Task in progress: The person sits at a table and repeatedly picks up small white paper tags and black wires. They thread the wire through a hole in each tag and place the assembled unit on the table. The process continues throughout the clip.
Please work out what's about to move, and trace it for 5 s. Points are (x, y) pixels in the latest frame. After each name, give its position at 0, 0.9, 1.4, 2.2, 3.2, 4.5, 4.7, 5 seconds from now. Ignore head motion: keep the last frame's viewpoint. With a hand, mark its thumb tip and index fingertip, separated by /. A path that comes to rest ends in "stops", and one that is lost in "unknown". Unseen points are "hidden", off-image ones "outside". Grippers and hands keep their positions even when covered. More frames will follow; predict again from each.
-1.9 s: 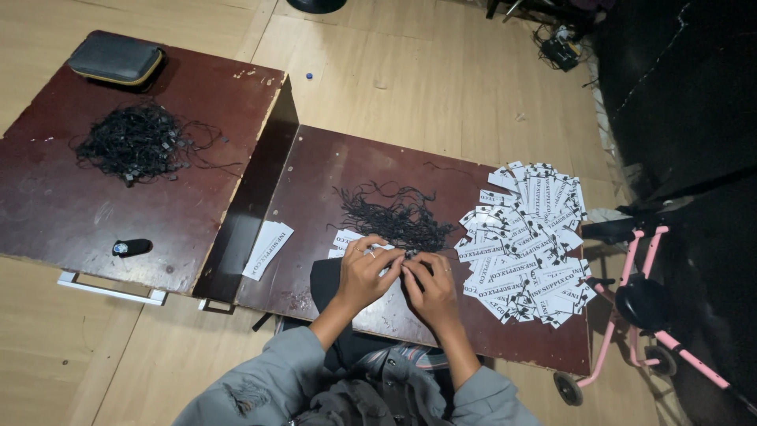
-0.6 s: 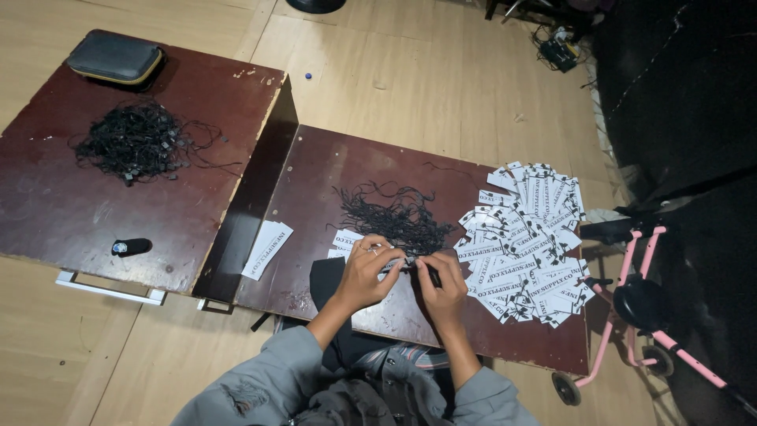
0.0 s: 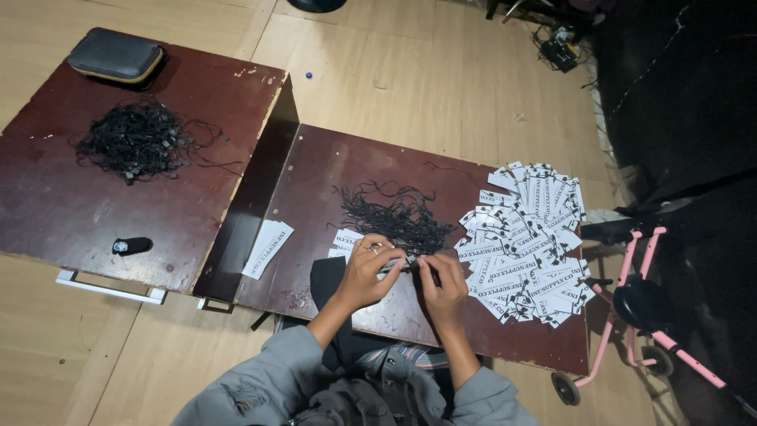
white paper tag: (394, 262) (404, 275) (410, 283) (406, 290) (400, 293) (395, 271) stops
right hand: (422, 258)/(423, 258) (425, 259)/(426, 256) (424, 259)/(425, 256) (415, 264)/(416, 261) (408, 270)/(406, 273) (413, 263)/(413, 264) stops

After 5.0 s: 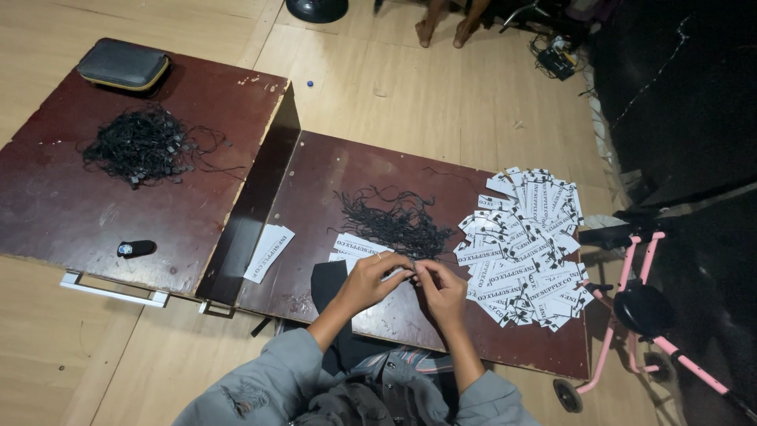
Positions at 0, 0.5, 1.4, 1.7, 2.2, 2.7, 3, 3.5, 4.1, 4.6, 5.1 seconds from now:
white paper tag: (396, 273) (396, 273) (391, 276) (390, 270) (393, 267) (417, 250) (451, 239) (481, 245) hidden hidden hidden
black wire loop: (413, 271) (410, 270) (392, 267) (393, 268) (394, 257) (415, 229) (458, 219) hidden hidden hidden hidden
left hand: (411, 272)/(413, 266) (408, 272)/(412, 267) (393, 256)/(390, 254) (387, 252)/(384, 249) stops
right hand: (419, 266)/(417, 263) (417, 264)/(417, 262) (403, 274)/(407, 275) (400, 279)/(402, 281) (399, 280)/(401, 278) (426, 264)/(427, 264) (453, 259)/(457, 254) (472, 259)/(487, 255) (486, 260)/(492, 257) stops

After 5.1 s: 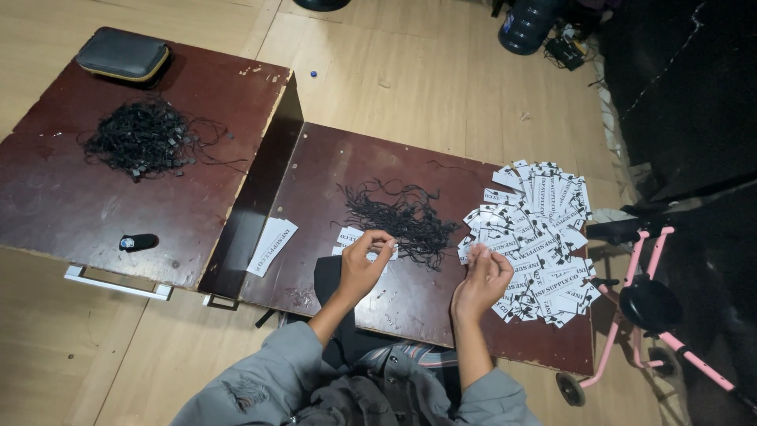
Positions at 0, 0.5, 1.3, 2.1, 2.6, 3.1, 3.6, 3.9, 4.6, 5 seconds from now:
left hand: (391, 243)/(392, 240) (392, 244)/(392, 241) (407, 258)/(410, 254) (392, 245)/(394, 244) (384, 242)/(385, 243) (378, 236)/(379, 240) (401, 250)/(399, 256) (409, 258)/(404, 262) (388, 251)/(386, 238) (387, 258)/(386, 238)
right hand: (490, 250)/(496, 254) (425, 253)/(434, 246) (417, 260)/(416, 257) (438, 251)/(438, 248) (448, 251)/(448, 247) (474, 255)/(476, 249) (430, 262)/(426, 254) (407, 268)/(408, 263) (419, 258)/(416, 254) (422, 257)/(420, 254)

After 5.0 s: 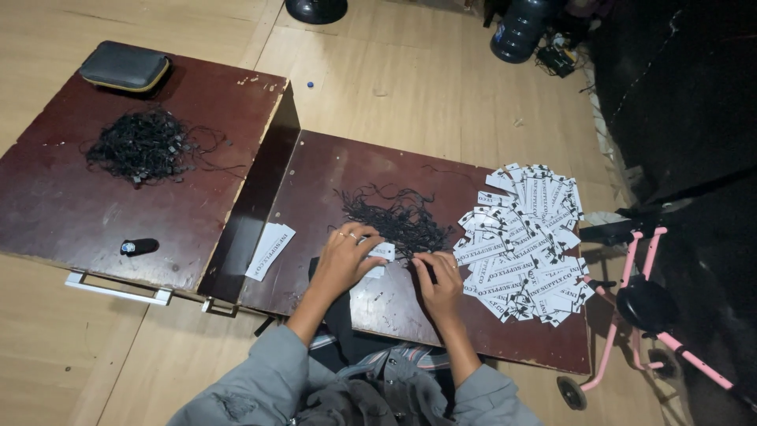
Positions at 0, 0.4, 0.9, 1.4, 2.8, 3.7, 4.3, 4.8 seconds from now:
white paper tag: (380, 251) (393, 255) (393, 259) (397, 264) (398, 266) (385, 255) (388, 255) (396, 268)
left hand: (383, 260)/(382, 240) (401, 264)/(398, 248) (399, 265)/(398, 252) (402, 269)/(400, 257) (404, 272)/(402, 256) (395, 264)/(389, 246) (396, 262)/(390, 245) (405, 275)/(402, 259)
right hand: (417, 259)/(415, 255) (412, 259)/(412, 257) (408, 260)/(410, 259) (407, 263)/(409, 264) (415, 265)/(423, 253) (434, 257)/(430, 252) (408, 268)/(407, 269) (411, 268)/(410, 268)

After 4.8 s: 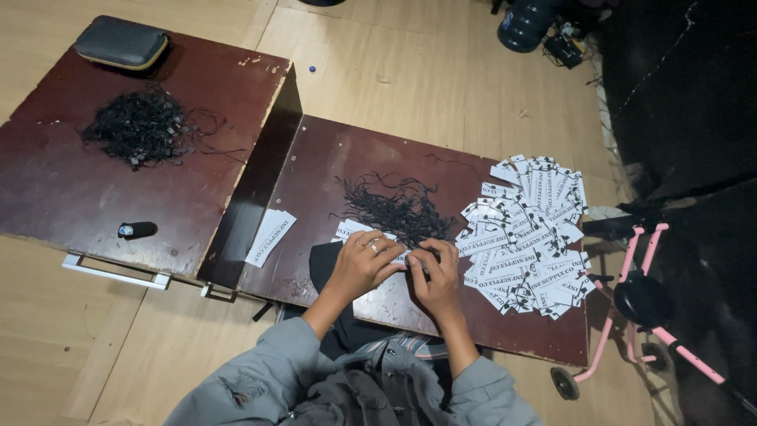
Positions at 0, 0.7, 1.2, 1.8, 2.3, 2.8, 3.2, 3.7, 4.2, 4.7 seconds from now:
white paper tag: (397, 257) (401, 262) (397, 237) (394, 254) (401, 259) (401, 257) (400, 249) (398, 248) (398, 253) (398, 255)
left hand: (406, 264)/(404, 248) (406, 271)/(404, 251) (405, 246)/(400, 226) (401, 261)/(400, 249) (395, 264)/(399, 261) (397, 257)/(402, 253) (394, 251)/(402, 241) (395, 247)/(399, 238) (395, 252)/(400, 241) (400, 258)/(401, 251)

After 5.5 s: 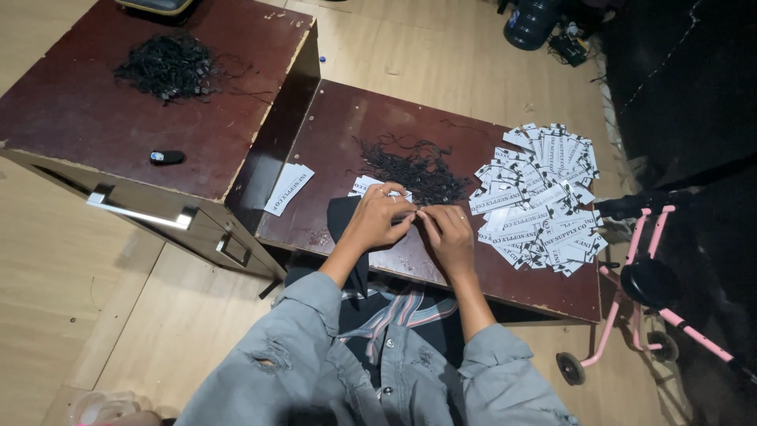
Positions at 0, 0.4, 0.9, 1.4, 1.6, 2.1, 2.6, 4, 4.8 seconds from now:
white paper tag: (412, 212) (411, 212) (418, 210) (419, 242) (417, 243) (423, 240) (418, 241) (417, 232) (429, 200)
black wire loop: (418, 209) (417, 208) (430, 204) (422, 215) (420, 215) (416, 215) (415, 217) (415, 207) (425, 178)
left hand: (410, 218)/(414, 213) (409, 215)/(412, 208) (411, 210)/(411, 211) (418, 219)/(419, 200) (415, 221)/(417, 213) (409, 216)/(408, 214) (409, 215)/(408, 213) (407, 213)/(409, 204) (397, 198)/(396, 186)
right hand: (420, 213)/(421, 211) (421, 215)/(421, 214) (436, 209)/(435, 207) (428, 216)/(425, 212) (423, 217)/(421, 214) (420, 217)/(422, 214) (416, 224)/(418, 223) (419, 223)/(425, 206) (434, 213)/(438, 208)

